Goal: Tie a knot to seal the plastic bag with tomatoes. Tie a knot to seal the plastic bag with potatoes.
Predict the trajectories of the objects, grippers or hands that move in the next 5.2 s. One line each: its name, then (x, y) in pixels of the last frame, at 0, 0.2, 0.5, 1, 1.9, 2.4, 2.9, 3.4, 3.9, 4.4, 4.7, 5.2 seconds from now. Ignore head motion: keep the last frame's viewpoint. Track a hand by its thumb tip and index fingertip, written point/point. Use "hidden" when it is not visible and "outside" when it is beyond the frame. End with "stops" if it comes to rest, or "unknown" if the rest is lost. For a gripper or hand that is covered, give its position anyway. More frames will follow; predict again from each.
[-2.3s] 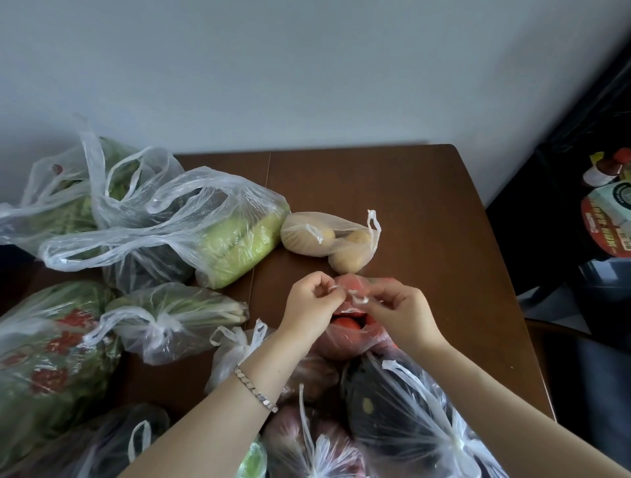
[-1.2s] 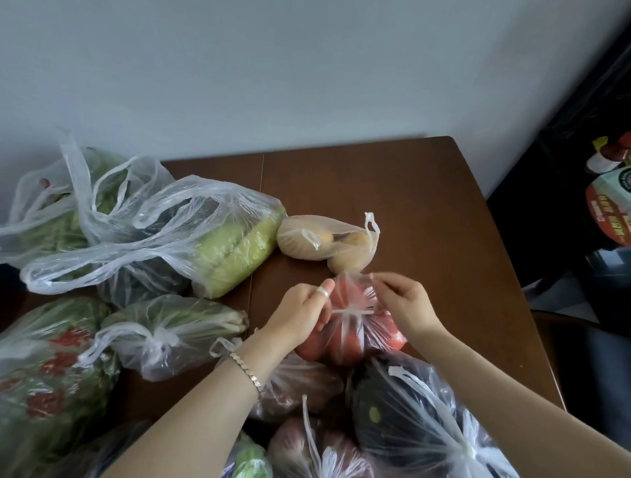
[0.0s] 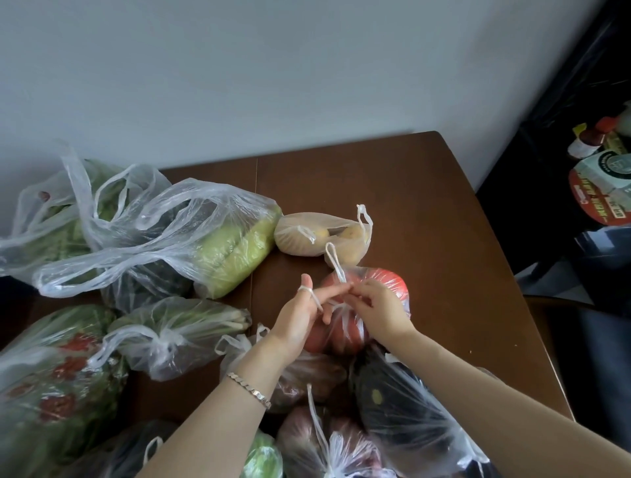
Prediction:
left hand: (309, 269)/(350, 294) (296, 268)/(335, 292) (326, 261)/(343, 276) (345, 292)/(346, 287) (350, 297)/(344, 297) (348, 301)/(346, 301) (343, 296)/(342, 298) (341, 297)/(342, 298) (336, 294)/(338, 302) (314, 273)/(313, 265) (303, 234)/(305, 222) (273, 221)/(261, 231)
right hand: (345, 294)/(338, 299) (349, 286)/(345, 301) (342, 297)/(339, 309) (346, 290)/(352, 309) (345, 293)/(355, 281) (349, 299)/(345, 294) (347, 303)/(350, 296) (351, 309)/(351, 308) (354, 315)/(363, 322) (366, 278)/(371, 275) (351, 218)/(365, 220) (369, 196)/(363, 224)

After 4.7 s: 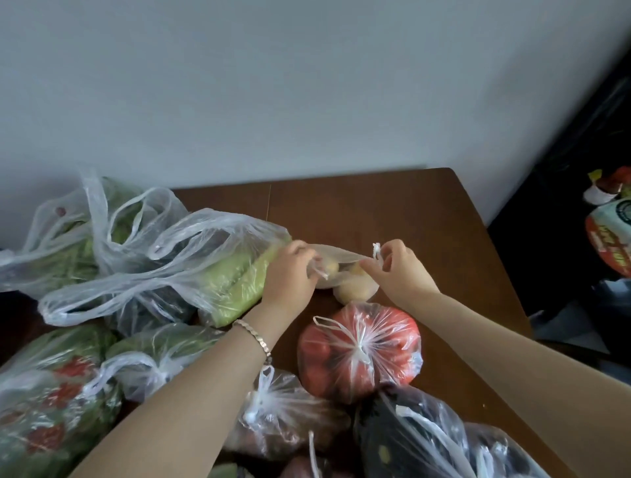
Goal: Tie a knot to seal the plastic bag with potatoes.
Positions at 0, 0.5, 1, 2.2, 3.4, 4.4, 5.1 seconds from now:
clear plastic bag of potatoes: (338, 272) (333, 272) (278, 315) (277, 320) (282, 318) stops
left hand: (315, 267)/(317, 255) (286, 255)/(274, 266) (237, 273)/(238, 277) (288, 306)/(284, 304) (271, 301)/(271, 301) (272, 293)/(267, 308) (279, 300)/(285, 307)
right hand: (364, 255)/(378, 257) (385, 236)/(377, 263) (309, 291)/(305, 296) (289, 293)/(287, 307) (286, 299)/(287, 311) (293, 289)/(282, 293) (302, 294)/(299, 286)

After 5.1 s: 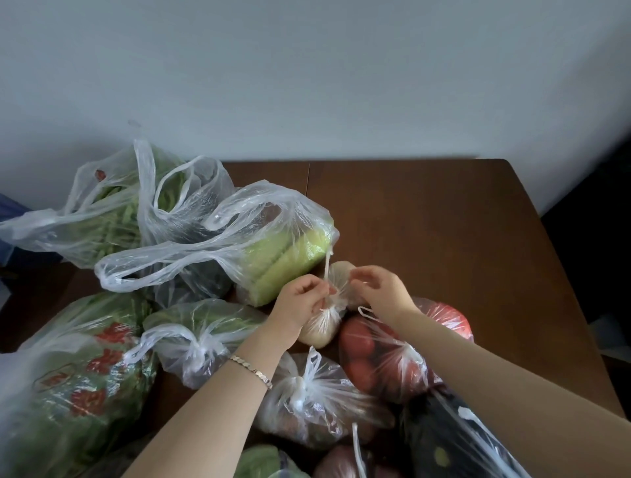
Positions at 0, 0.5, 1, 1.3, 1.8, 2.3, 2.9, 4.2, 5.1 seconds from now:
left hand: (326, 286)/(333, 294) (301, 276)/(304, 286) (323, 258)/(326, 267) (331, 258)/(335, 264) (337, 295)/(333, 299) (342, 305)/(334, 316) (335, 303)/(333, 306) (332, 305)/(331, 312) (297, 331)/(311, 338)
right hand: (350, 282)/(347, 273) (324, 287)/(319, 289) (332, 296)/(343, 312) (329, 308)/(338, 321) (334, 293)/(330, 304) (335, 294)/(332, 303) (339, 307)/(325, 296) (334, 310)/(339, 313) (369, 330)/(359, 328)

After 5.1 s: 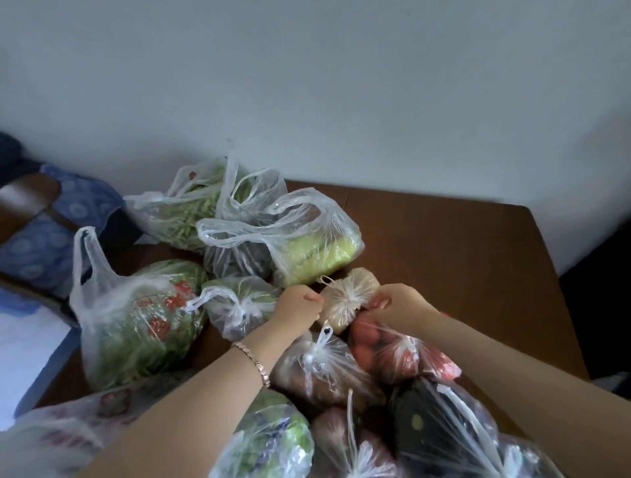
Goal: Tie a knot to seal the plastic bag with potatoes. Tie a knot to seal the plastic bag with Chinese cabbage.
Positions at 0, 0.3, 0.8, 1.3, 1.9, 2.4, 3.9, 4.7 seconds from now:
clear plastic bag of Chinese cabbage: (314, 243) (314, 243) (315, 253) (320, 260) (316, 258) (324, 278) (317, 278) (314, 278)
left hand: (316, 300)/(326, 306) (269, 269)/(255, 266) (271, 229)/(270, 228) (268, 212)/(273, 222) (253, 194)/(268, 199) (275, 214)/(300, 227) (299, 233)/(300, 239) (292, 249)/(292, 259)
right hand: (372, 311)/(365, 308) (342, 283)/(335, 287) (315, 223)/(345, 181) (343, 211)/(340, 229) (349, 199)/(327, 209) (347, 223)/(337, 227) (309, 264)/(307, 237) (302, 237)/(300, 250)

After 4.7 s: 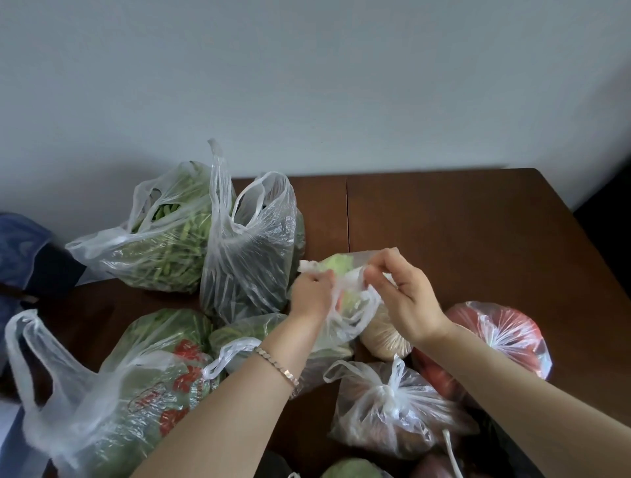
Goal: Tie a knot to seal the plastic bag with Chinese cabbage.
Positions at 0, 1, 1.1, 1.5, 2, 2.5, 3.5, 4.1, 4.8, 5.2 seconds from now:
left hand: (327, 272)/(336, 289) (350, 257)/(340, 270) (350, 255)/(344, 267) (328, 247)/(322, 277) (306, 253)/(310, 282) (340, 235)/(351, 246) (344, 286)/(340, 287) (344, 294)/(334, 300) (349, 289)/(343, 297) (340, 300)/(346, 291)
right hand: (364, 267)/(366, 285) (355, 274)/(351, 262) (343, 273)/(337, 276) (351, 262)/(347, 276) (353, 263)/(356, 280) (326, 288)/(348, 306) (340, 289)/(336, 275) (345, 282)/(327, 278) (350, 296)/(356, 285) (351, 308)/(352, 304)

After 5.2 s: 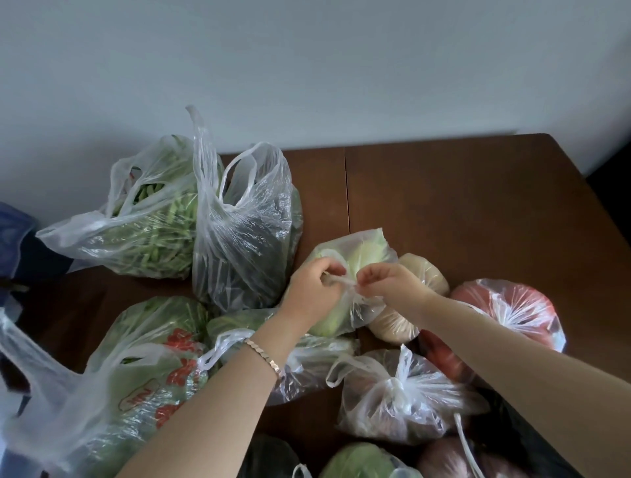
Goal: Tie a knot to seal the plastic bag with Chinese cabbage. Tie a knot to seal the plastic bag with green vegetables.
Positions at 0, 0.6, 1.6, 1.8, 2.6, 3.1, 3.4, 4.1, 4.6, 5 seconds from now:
red-printed plastic bag of leafy greens: (132, 376) (132, 376) (132, 376) (132, 376) (132, 376) (159, 407) (150, 414) (124, 431) (136, 420) (151, 412)
left hand: (342, 282)/(349, 273) (346, 283)/(348, 289) (337, 272)/(341, 290) (329, 269)/(329, 287) (189, 415)/(200, 413) (93, 422)/(82, 406) (34, 424)/(50, 440) (3, 410)/(43, 372) outside (63, 428)/(80, 402)
right hand: (354, 291)/(356, 287) (354, 292)/(361, 289) (363, 305)/(378, 315) (362, 308)/(373, 317) (305, 415)/(322, 405) (150, 419)/(151, 352) (128, 424)/(140, 391) outside/(94, 397) (161, 377)/(159, 388) (103, 445)/(168, 384)

